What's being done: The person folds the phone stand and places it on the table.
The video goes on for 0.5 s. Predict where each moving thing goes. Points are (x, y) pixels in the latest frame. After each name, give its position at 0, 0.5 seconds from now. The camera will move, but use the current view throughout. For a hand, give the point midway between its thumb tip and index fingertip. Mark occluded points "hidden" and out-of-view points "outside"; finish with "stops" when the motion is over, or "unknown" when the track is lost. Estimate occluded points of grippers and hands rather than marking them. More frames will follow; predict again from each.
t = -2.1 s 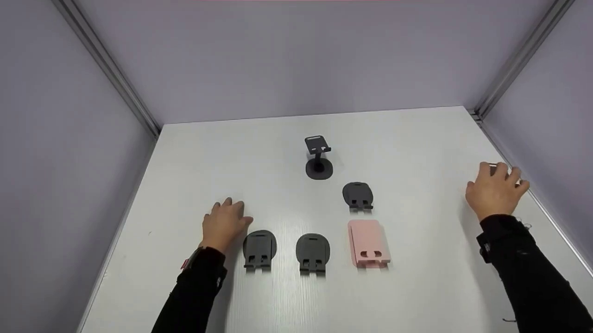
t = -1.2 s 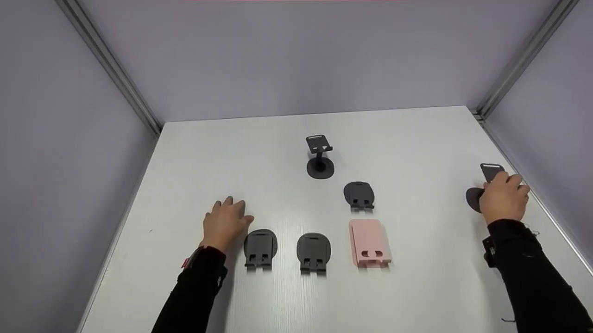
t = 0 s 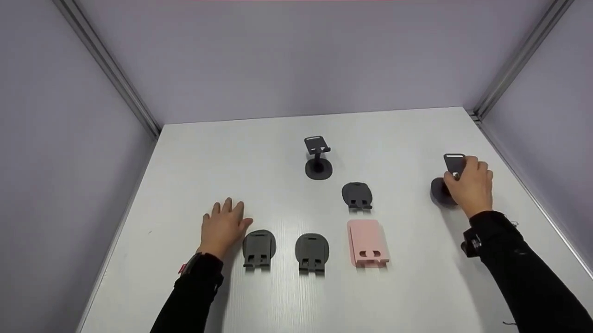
dark gray folding phone stand: (449, 179) (410, 171)
right hand: (456, 166) (415, 160)

